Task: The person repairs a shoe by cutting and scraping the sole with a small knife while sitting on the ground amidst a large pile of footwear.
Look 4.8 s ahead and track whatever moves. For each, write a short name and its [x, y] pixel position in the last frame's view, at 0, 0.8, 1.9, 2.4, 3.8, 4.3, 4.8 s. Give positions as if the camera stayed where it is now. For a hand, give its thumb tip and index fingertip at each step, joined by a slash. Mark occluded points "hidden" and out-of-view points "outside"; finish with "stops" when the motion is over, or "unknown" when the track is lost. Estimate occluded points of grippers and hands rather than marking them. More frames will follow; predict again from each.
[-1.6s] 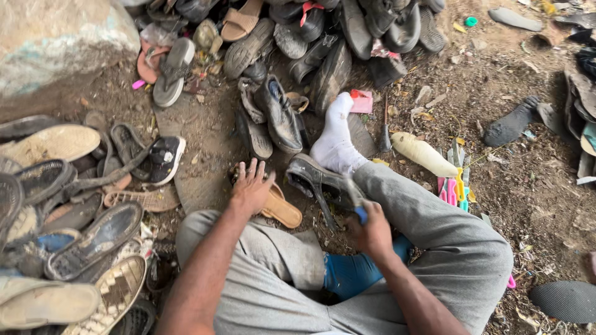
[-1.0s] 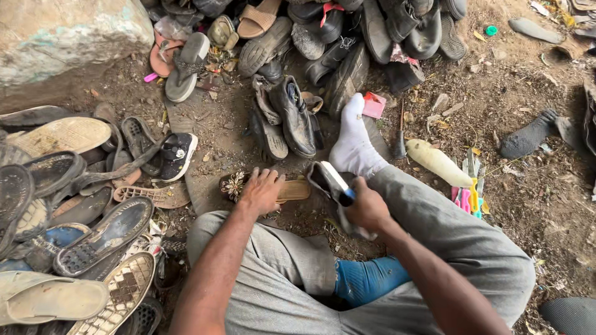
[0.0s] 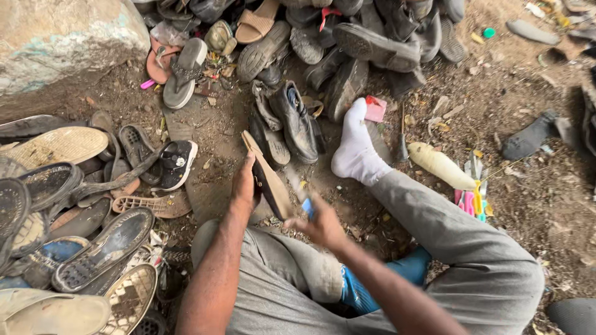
blue-handled knife: [304, 198] hidden [339, 225] [506, 229] hidden [414, 208] [378, 207]
tan decorated sandal: [267, 177] [305, 193] [274, 187] [459, 198] hidden hidden hidden
pink and black sandal layer: hidden hidden [234, 169] [293, 177] hidden hidden hidden
worn brown sandal: [265, 106] [265, 106] [265, 106] [265, 106] [266, 100] [263, 119] [265, 169]
black lace-up shoe: [298, 122] [298, 122] [298, 122] [298, 122] [298, 122] [298, 122] [298, 138]
left hand: [248, 152]/[261, 152] [311, 195]/[315, 198] [196, 148]/[201, 153] [252, 152]/[262, 160] [281, 134]/[274, 122] [249, 130]/[244, 148] [247, 192]/[246, 196]
right hand: [287, 223]/[302, 198] [332, 209]/[328, 202] [324, 235]/[322, 235] [471, 239]/[469, 235] [387, 192]/[391, 190] [394, 211]/[398, 217] [371, 216]/[381, 224]

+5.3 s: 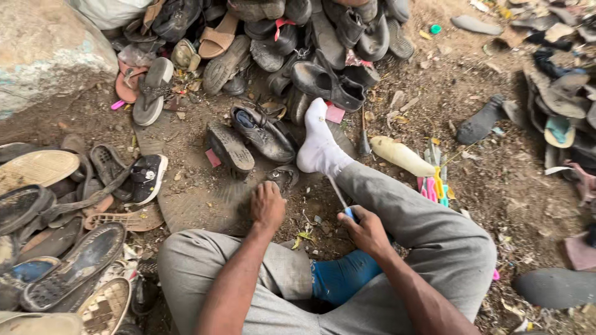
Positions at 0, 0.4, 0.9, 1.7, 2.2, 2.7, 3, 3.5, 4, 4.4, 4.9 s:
blue-handled knife: [344, 204] [329, 210] [298, 178] [287, 187] [294, 205] [295, 213] [300, 221] [296, 197] [305, 240] [311, 239] [325, 225]
worn brown sandal: [279, 181] [282, 184] [282, 181] [288, 187] [283, 185] [283, 189] [282, 188] [295, 190] [309, 196] [316, 198] [309, 198]
left hand: [286, 200]/[272, 179] [291, 194]/[280, 184] [286, 189]/[284, 189] [286, 188]/[285, 189] [285, 186]/[283, 185] [288, 188]/[284, 182] [285, 207]/[277, 196] [298, 198]/[290, 199] [303, 191]/[305, 194] [301, 193]/[304, 197] [286, 195]/[292, 199]
right hand: [340, 214]/[346, 219] [331, 220]/[330, 224] [304, 188]/[309, 191] [299, 199]/[302, 203] [298, 208]/[302, 212] [298, 218]/[300, 222] [298, 220]/[303, 223] [305, 205]/[311, 210] [305, 248]/[307, 254] [308, 240]/[311, 243] [321, 233]/[326, 238]

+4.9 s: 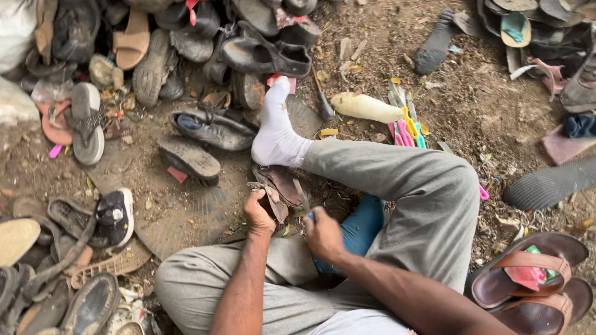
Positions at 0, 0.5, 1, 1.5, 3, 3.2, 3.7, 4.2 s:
blue-handled knife: [307, 208] [297, 200] [330, 135] [373, 200] [294, 185] [295, 180] [291, 169] [288, 186]
worn brown sandal: [282, 189] [274, 202] [280, 196] [285, 191] [257, 179] stops
left hand: [261, 191]/[268, 193] [251, 202]/[258, 203] [264, 202]/[271, 198] [281, 200]/[283, 201] [271, 175]/[267, 177] [271, 174]/[268, 178] [274, 175]/[273, 179] [270, 174]/[268, 176]
right hand: [306, 217]/[313, 221] [299, 214]/[298, 209] [327, 142]/[322, 134] [360, 195]/[351, 197] [298, 190]/[299, 191] [300, 188]/[299, 187] [300, 177]/[290, 172] [295, 190]/[295, 189]

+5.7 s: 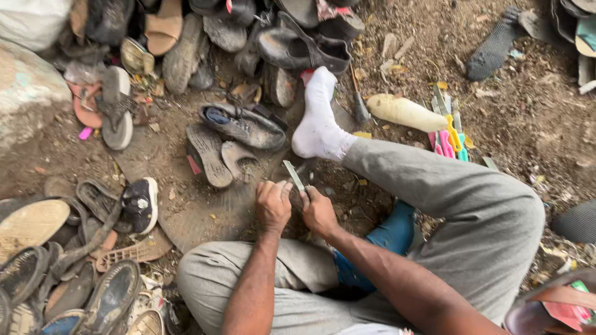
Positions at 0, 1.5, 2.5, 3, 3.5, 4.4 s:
blue-handled knife: [297, 181] [287, 179] [292, 221] [315, 217] [326, 217] [317, 189]
worn brown sandal: [277, 189] [286, 181] [292, 196] [302, 196] [306, 190] [309, 185]
left hand: [289, 183]/[285, 183] [285, 186]/[283, 189] [279, 194]/[280, 192] [308, 208]/[306, 207] [324, 214]/[314, 205] [321, 192]/[316, 189]
right hand: [303, 192]/[304, 193] [291, 191]/[294, 192] [292, 231]/[297, 234] [313, 233]/[320, 230] [324, 225]/[329, 222] [324, 199]/[330, 200]

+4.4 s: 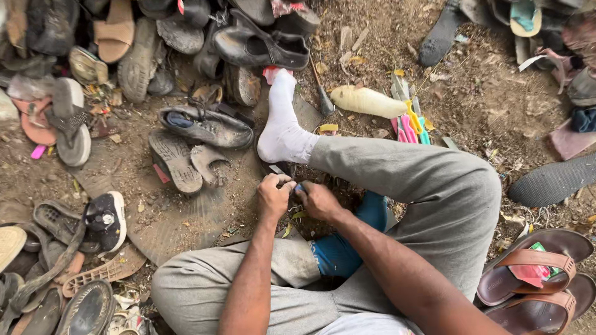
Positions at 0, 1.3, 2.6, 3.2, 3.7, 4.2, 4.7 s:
blue-handled knife: [290, 181] [297, 182] [293, 170] [309, 144] [304, 159] [305, 163] [332, 160]
worn brown sandal: [279, 177] [282, 176] [274, 160] [259, 168] outside hidden hidden
curved gray-brown sandal upper piece: [209, 164] [209, 164] [209, 164] [209, 164] [209, 164] [215, 161] [338, 88]
small dark strap scrap: hidden [274, 185] [224, 211] [209, 189] [209, 189] hidden hidden
left hand: [292, 183]/[288, 180] [269, 189]/[270, 186] [219, 199]/[236, 206] [277, 195]/[245, 177] [201, 225]/[184, 213] [233, 179]/[231, 174] [294, 98]/[285, 87]
right hand: [297, 190]/[303, 191] [298, 196]/[302, 198] [307, 189]/[288, 166] [312, 157]/[313, 139] [307, 170]/[306, 154] [311, 177]/[309, 159] [332, 165]/[324, 161]

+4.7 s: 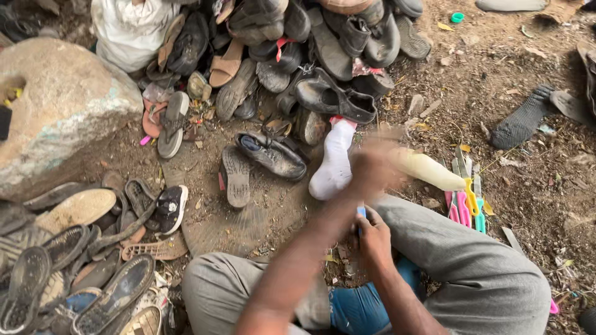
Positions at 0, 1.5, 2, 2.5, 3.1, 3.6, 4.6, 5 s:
blue-handled knife: [361, 212] [315, 219] [303, 223] [287, 213] [301, 228] [292, 209] [300, 234] [306, 240]
small black shoe with ridged sole: [236, 176] [269, 210] [277, 202] [270, 196] [272, 188] [278, 188] [287, 194] [292, 199]
left hand: [340, 147]/[334, 136] [265, 227]/[249, 205] [271, 217]/[270, 212] [274, 214]/[274, 217] [274, 212]/[272, 213] [275, 212]/[271, 211] [289, 217]/[288, 216] [299, 220]/[298, 218]
right hand: [359, 217]/[353, 211] [318, 236]/[320, 223] [308, 238]/[310, 224] [293, 230]/[294, 214] [311, 250]/[304, 227] [308, 233]/[303, 217] [304, 246]/[306, 242] [304, 250]/[306, 248]

